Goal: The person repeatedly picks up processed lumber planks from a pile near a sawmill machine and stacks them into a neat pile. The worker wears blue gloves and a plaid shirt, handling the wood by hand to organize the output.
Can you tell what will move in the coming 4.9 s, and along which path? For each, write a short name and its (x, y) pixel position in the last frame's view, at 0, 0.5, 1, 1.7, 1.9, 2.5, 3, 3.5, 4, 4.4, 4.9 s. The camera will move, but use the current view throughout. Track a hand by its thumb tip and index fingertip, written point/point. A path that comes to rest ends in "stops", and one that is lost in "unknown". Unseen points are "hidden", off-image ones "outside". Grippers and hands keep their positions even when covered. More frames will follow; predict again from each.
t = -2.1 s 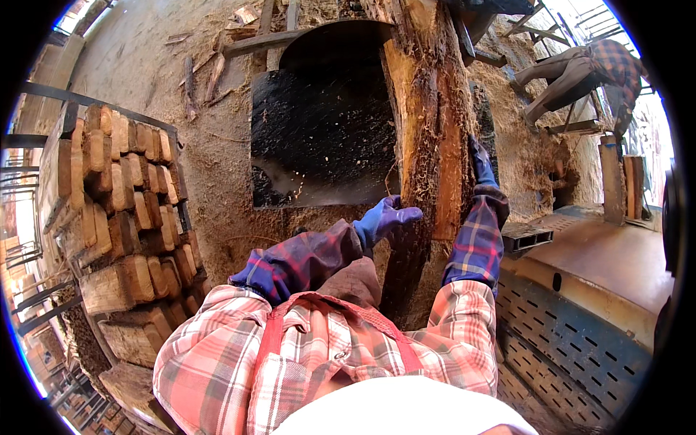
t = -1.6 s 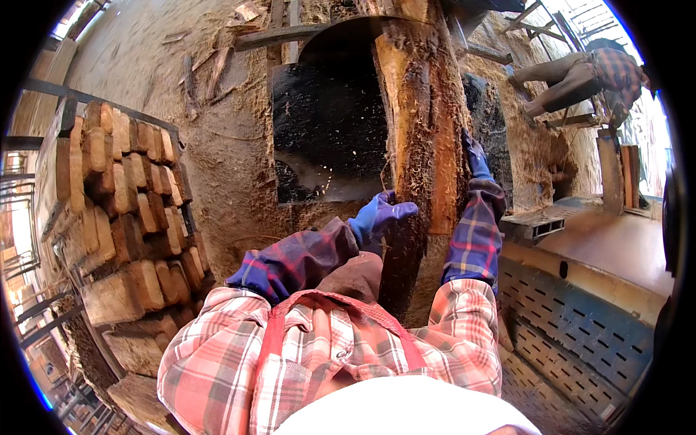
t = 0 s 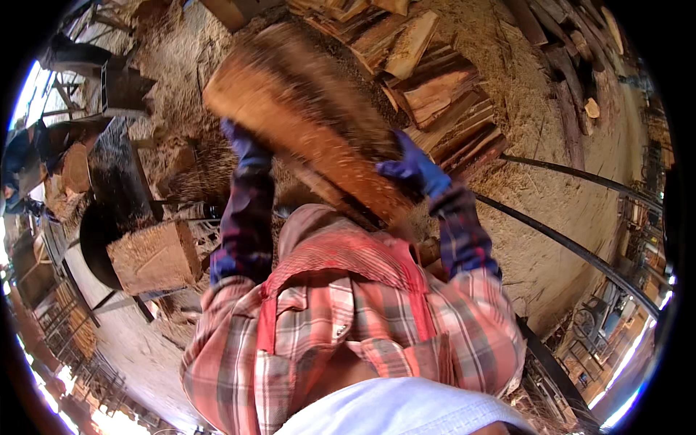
sawn reddish plank: (154, 258) (154, 258) (154, 258) (154, 258) (181, 285) (240, 333) (319, 361) (390, 376) hidden hidden hidden
wide sawdust-covered plank: hidden hidden (145, 193) (185, 257) (192, 272) (257, 275) (324, 376) (399, 393) (408, 397) (408, 397) hidden
left hand: (229, 119)/(245, 100) (252, 196)/(254, 191) (151, 221)/(154, 217) (196, 302)/(199, 301) (225, 311)/(224, 301) (297, 296)/(291, 290) (367, 357)/(358, 354) (364, 320)/(361, 314) (340, 296)/(343, 291) (262, 236)/(270, 233) (274, 268)/(276, 269)
right hand: (392, 154)/(393, 130) (378, 112)/(374, 112) (174, 167)/(179, 165) (173, 219)/(174, 216) (172, 244)/(170, 241) (234, 273)/(238, 270) (335, 431)/(337, 425) (372, 400)/(374, 395) (278, 248)/(273, 240) (323, 179)/(320, 170) (298, 181)/(304, 178)

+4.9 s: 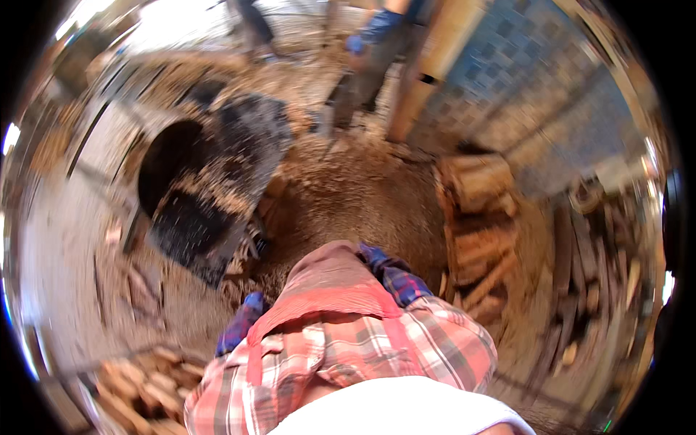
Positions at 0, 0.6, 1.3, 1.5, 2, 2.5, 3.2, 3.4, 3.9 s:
narrow bark-edged slab: hidden hidden (255, 92) (255, 92) (255, 92) (243, 83) (227, 106) (219, 125) (285, 205)
left hand: (267, 295)/(267, 297) (286, 258)/(285, 256) (262, 305)/(257, 301) (264, 316)/(261, 313) (269, 280)/(267, 282) (279, 249)/(285, 250) (274, 221)/(281, 225) (264, 219)/(272, 220) (271, 240)/(282, 239)
right hand: (357, 245)/(358, 249) (370, 248)/(365, 259) (331, 237)/(333, 247) (313, 231)/(316, 241) (265, 113)/(271, 113) (276, 94)/(285, 92) (256, 122)/(263, 120) (247, 140)/(252, 136) (296, 225)/(311, 221)

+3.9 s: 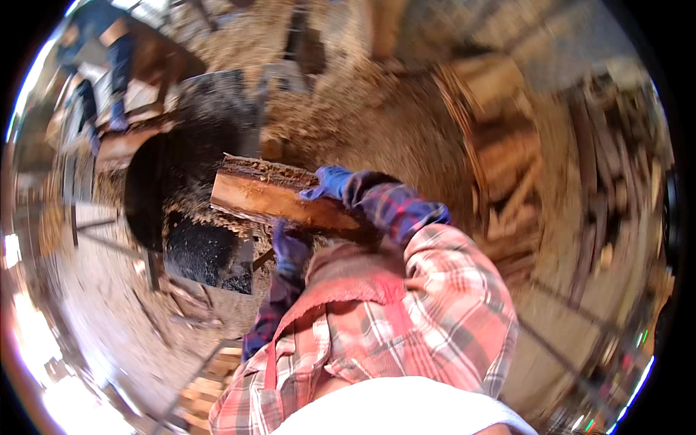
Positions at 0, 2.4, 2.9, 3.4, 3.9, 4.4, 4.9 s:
left hand: (286, 224)/(298, 219) (406, 208)/(406, 212) (264, 222)/(270, 221) (263, 214)/(252, 223) (271, 212)/(248, 220) (260, 209)/(250, 220) (253, 210)/(249, 221)
right hand: (307, 197)/(322, 183) (448, 249)/(445, 249) (373, 177)/(373, 186) (350, 160)/(353, 167) (363, 162)/(364, 158) (352, 166)/(356, 167) (337, 162)/(339, 170)

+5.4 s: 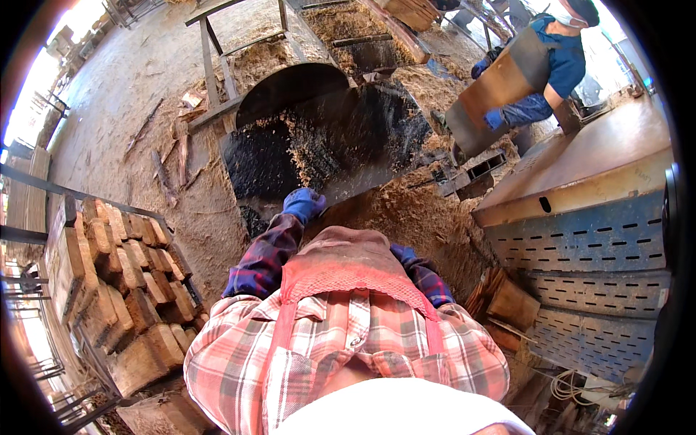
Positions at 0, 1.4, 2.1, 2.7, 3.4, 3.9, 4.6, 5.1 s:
knobby orange slab with bark: hidden (431, 125) (421, 123) (385, 136) (308, 167) (329, 209) (409, 380) hidden
left hand: (324, 201)/(316, 203) (434, 152)/(406, 150) (435, 159)/(400, 162) (394, 181)/(366, 180) (305, 208)/(300, 201) (319, 266)/(322, 266) (385, 359)/(397, 345) (374, 240)/(374, 234)
right hand: (386, 247)/(383, 248) (449, 109)/(441, 105) (442, 108)/(434, 108) (402, 109)/(395, 111) (338, 134)/(333, 136) (373, 201)/(366, 195) (395, 410)/(395, 404) (393, 268)/(385, 268)

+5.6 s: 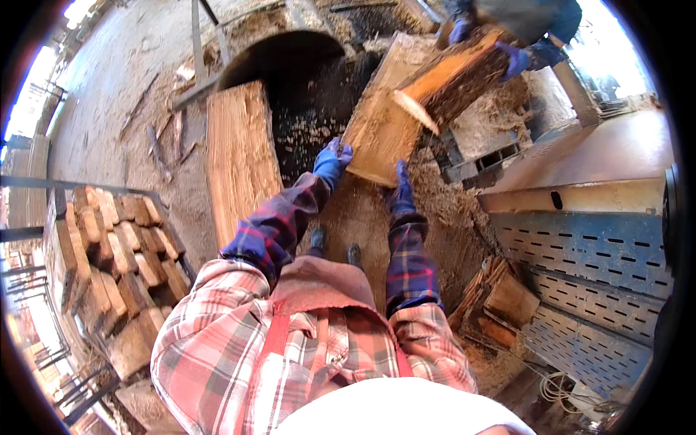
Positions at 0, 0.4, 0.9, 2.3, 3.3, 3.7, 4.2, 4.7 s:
sawn pale plank: (244, 158) (244, 158) hidden (249, 263) (121, 351) hidden hidden hidden
sawn golden plank: (386, 117) (393, 188) (202, 289) (157, 409) (157, 409) hidden hidden hidden
left hand: (348, 146)/(338, 139) (372, 251)/(361, 235) (232, 363)/(195, 339) (229, 337)/(211, 318) (240, 269)/(248, 272) (319, 253)/(314, 260) (315, 248)/(315, 244) (314, 217)/(316, 212)
right hand: (402, 164)/(394, 162) (426, 228)/(411, 228) (195, 215)/(185, 208) (255, 208)/(249, 212) (334, 285)/(334, 284) (396, 282)/(395, 287) (373, 259)/(372, 257) (386, 302)/(378, 306)

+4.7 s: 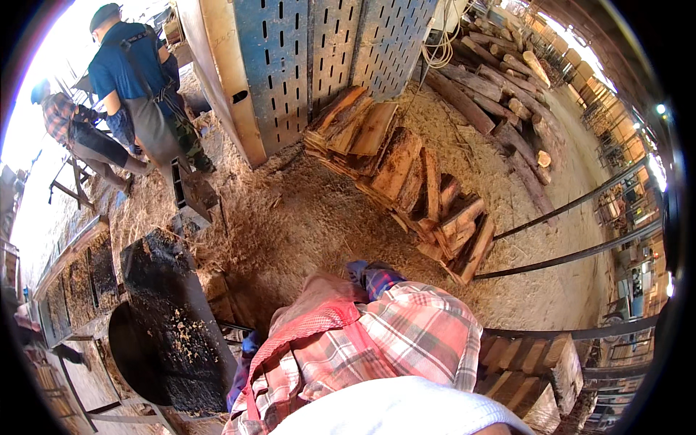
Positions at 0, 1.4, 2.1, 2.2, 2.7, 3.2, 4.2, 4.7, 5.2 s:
left hand: (264, 336)/(260, 333) (279, 318)/(276, 312) (279, 325)/(277, 313) (280, 328)/(277, 316) (283, 339)/(279, 324) (276, 335)/(269, 325) (278, 348)/(271, 345) (288, 342)/(285, 345) (286, 339)/(285, 341)
right hand: (341, 261)/(346, 269) (334, 260)/(336, 262) (334, 263)/(337, 266) (331, 262)/(335, 265) (323, 264)/(328, 266) (316, 265)/(320, 265) (321, 274)/(320, 274) (311, 272)/(318, 275) (316, 267)/(321, 271)

